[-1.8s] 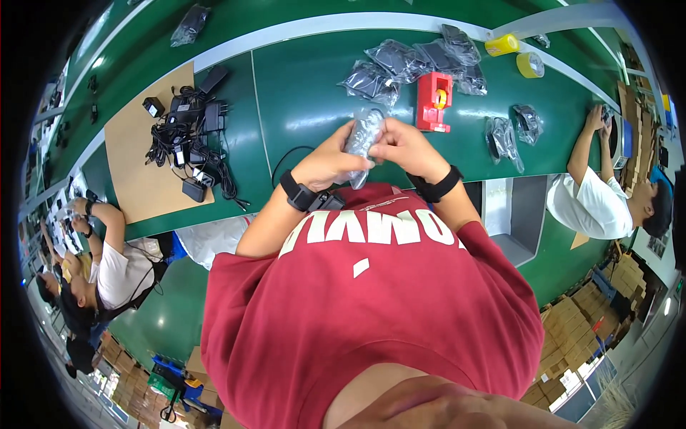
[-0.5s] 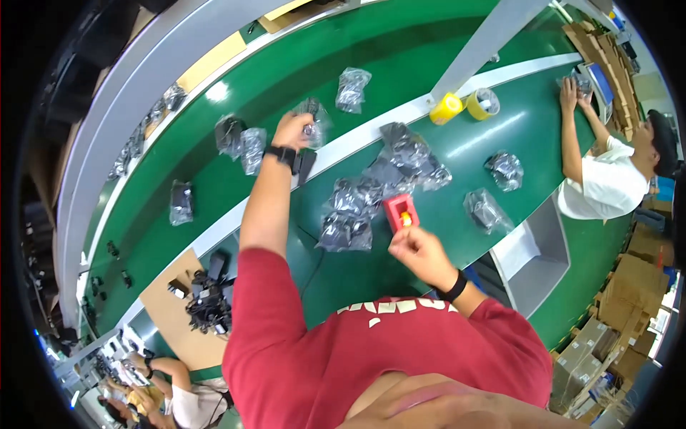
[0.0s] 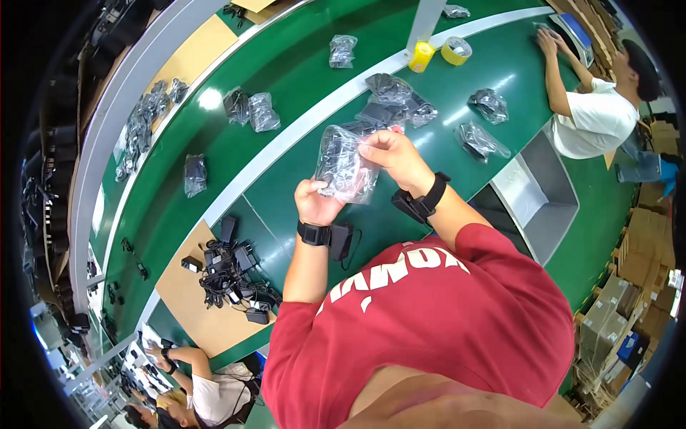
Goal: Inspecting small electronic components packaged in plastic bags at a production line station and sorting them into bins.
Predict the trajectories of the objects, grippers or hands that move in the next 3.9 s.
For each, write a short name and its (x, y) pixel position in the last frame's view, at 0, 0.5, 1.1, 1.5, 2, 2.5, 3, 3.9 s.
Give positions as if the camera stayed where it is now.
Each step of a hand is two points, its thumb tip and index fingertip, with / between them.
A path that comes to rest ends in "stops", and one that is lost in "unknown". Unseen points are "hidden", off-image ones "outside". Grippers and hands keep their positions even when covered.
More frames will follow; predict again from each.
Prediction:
black adapter in clear plastic bag: (345, 161) (366, 193) (369, 224) (364, 234) (351, 231) (351, 220) (351, 234) (349, 237)
left hand: (321, 184)/(344, 151) (321, 192)/(315, 171) (359, 226)/(328, 184) (366, 249)/(339, 202) (363, 244)/(333, 207) (366, 235)/(333, 201) (372, 238)/(331, 210) (355, 248)/(360, 215)
right hand: (361, 149)/(362, 150) (359, 178)/(360, 174) (354, 217)/(351, 200) (373, 223)/(359, 210) (421, 164)/(429, 163) (417, 197)/(418, 201) (361, 240)/(374, 236) (363, 236)/(373, 223)

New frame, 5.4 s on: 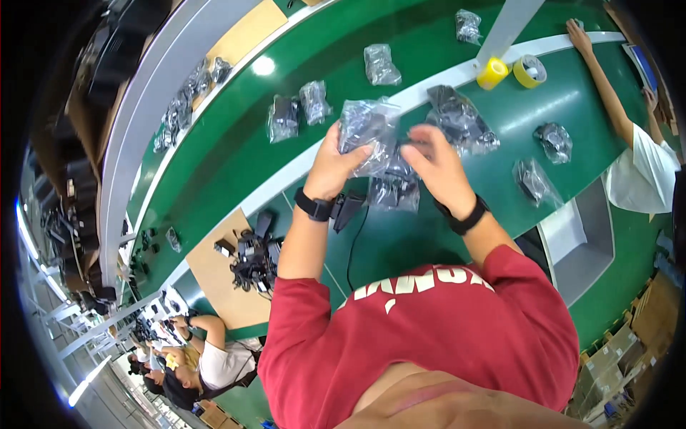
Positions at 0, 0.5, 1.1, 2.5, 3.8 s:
black adapter in clear plastic bag: (368, 134) (374, 220) (381, 250) (385, 271) (366, 251)
left hand: (368, 147)/(358, 119) (372, 226)/(356, 190) (399, 267)/(376, 217) (402, 263)/(367, 235) (382, 249)/(345, 221)
right hand: (412, 152)/(415, 140) (392, 202)/(393, 206) (418, 215)/(422, 203) (399, 265)/(408, 258) (380, 243)/(391, 207)

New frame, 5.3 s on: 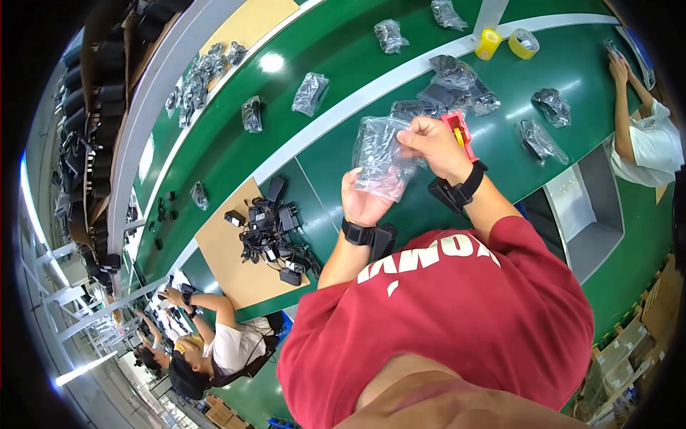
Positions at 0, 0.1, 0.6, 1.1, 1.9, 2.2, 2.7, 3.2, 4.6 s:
black adapter in clear plastic bag: (383, 156) (386, 162) (400, 186) (399, 190) (395, 196) (400, 194) (396, 189) (400, 203) (400, 201)
left hand: (355, 170)/(384, 152) (356, 170)/(379, 156) (421, 192)/(378, 149) (415, 198)/(373, 163) (375, 184)/(363, 161) (404, 209)/(372, 167) (413, 206)/(378, 155) (408, 223)/(392, 167) (416, 217)/(388, 177)
right hand: (400, 134)/(407, 139) (403, 135)/(409, 141) (411, 168)/(418, 168) (398, 186)/(407, 162) (391, 186)/(394, 178) (399, 176)/(396, 173) (424, 168)/(414, 168) (406, 198)/(406, 186) (477, 179)/(481, 185)

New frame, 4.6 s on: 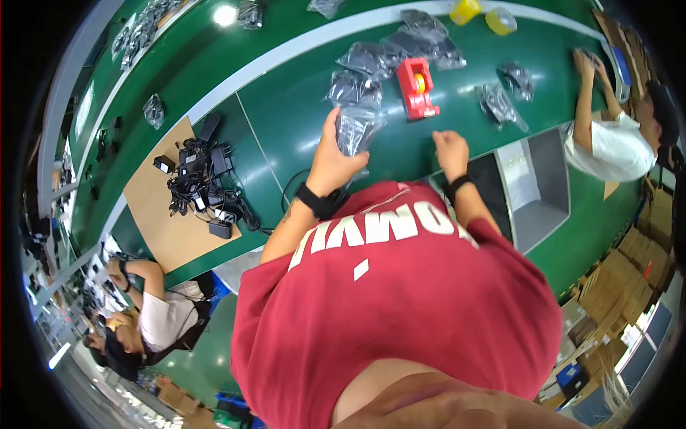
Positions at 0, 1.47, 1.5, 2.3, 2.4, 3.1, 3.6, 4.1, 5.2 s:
black adapter in clear plastic bag: (355, 132) (338, 100) (338, 96) (261, 20) stops
black adapter in clear plastic bag: (250, 13) (250, 13) (250, 13) outside outside (339, 103) (337, 114) (323, 141) (341, 146)
left hand: (367, 156)/(339, 111) (356, 132)/(318, 92) (354, 128)/(315, 88) (278, 0)/outside (277, 8)/outside (327, 131)/(307, 97) (339, 139)/(328, 105) (344, 138)/(329, 112) (357, 159)/(333, 118)
right hand: (432, 130)/(436, 137) (345, 118)/(350, 100) (342, 114)/(349, 97) (381, 90)/(379, 86) (382, 82)/(380, 78) (337, 97)/(346, 98) (349, 115)/(354, 119) (354, 115)/(356, 120) (435, 98)/(444, 103)

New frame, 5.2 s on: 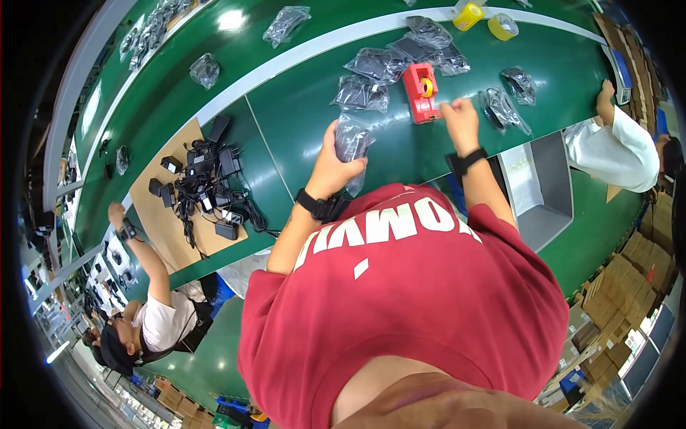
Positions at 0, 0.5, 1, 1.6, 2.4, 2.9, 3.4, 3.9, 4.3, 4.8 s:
black adapter in clear plastic bag: (352, 144) (358, 146) (354, 139) (350, 150) (349, 162) (336, 140) (334, 118) (313, 26) outside outside
black adapter in clear plastic bag: (205, 71) (205, 71) (205, 71) (205, 71) (205, 71) (205, 71) (205, 71) (205, 71) (242, 39) (305, 65)
left hand: (364, 161)/(341, 121) (370, 163)/(347, 125) (367, 157)/(333, 119) (366, 168)/(353, 128) (353, 179)/(369, 153) (360, 153)/(326, 120) (357, 141)/(310, 110) (326, 54)/(298, 26) (258, 38)/(248, 32) (306, 85)/(290, 53)
right hand: (440, 103)/(448, 107) (440, 134)/(446, 140) (367, 153)/(377, 154) (368, 160)/(373, 144) (362, 169)/(383, 153) (362, 148)/(364, 128) (343, 136)/(342, 115) (353, 78)/(365, 64) (368, 101)/(366, 92) (328, 56)/(330, 61)

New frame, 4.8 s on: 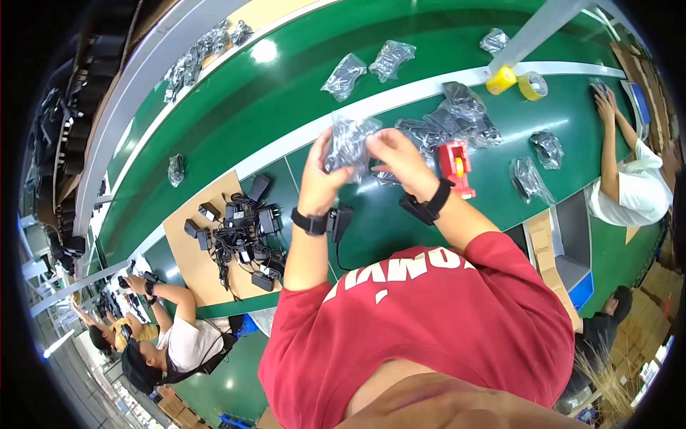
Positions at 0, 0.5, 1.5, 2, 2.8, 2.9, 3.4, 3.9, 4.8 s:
black adapter in clear plastic bag: (348, 147) (374, 274) (363, 329) (355, 334) (349, 359) (358, 338) (387, 267) (398, 264) (418, 270)
left hand: (349, 170)/(333, 130) (352, 195)/(339, 168) (347, 217)/(340, 191) (377, 230)/(351, 195) (375, 258)/(372, 218) (376, 262)/(378, 226) (379, 249)/(374, 219) (387, 250)/(380, 218) (414, 247)/(398, 213)
right hand: (372, 143)/(372, 143) (366, 181)/(377, 194) (372, 193)/(379, 199) (371, 219)/(383, 221) (373, 240)/(380, 224) (377, 242)/(384, 228) (464, 173)/(475, 168) (465, 201)/(464, 206) (413, 238)/(416, 230)

